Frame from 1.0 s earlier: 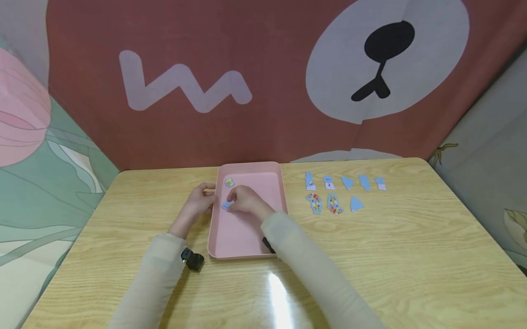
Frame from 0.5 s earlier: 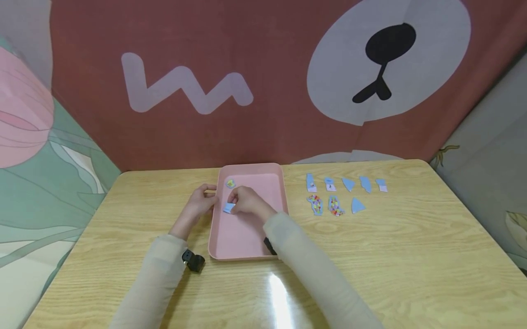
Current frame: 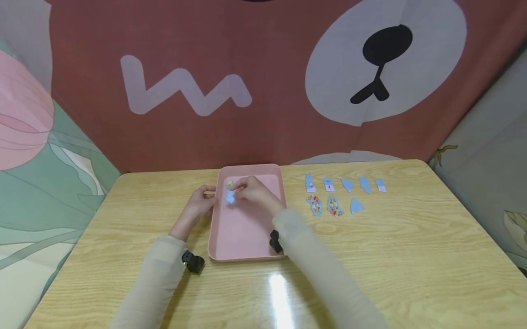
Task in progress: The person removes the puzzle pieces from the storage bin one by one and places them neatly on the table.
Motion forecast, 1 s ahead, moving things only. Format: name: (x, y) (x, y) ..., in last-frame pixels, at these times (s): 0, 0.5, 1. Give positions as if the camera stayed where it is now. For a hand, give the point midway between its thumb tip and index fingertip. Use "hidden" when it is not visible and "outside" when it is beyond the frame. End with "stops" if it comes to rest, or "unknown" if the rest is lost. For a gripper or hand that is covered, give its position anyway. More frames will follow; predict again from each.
small blue square puzzle piece: (231, 196) (248, 182) (280, 171)
right hand: (235, 194) (252, 180) (285, 170)

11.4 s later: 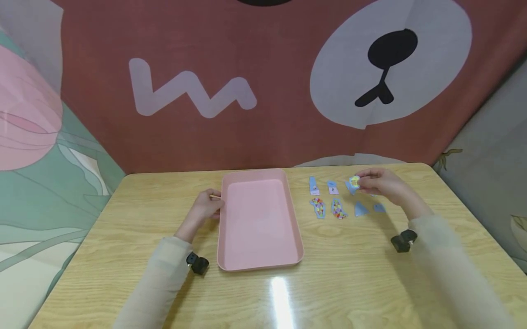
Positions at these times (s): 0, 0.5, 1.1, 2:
round yellow and blue puzzle piece: (355, 182) (387, 192) (396, 205) hidden
right hand: (359, 179) (388, 189) (397, 203) unknown

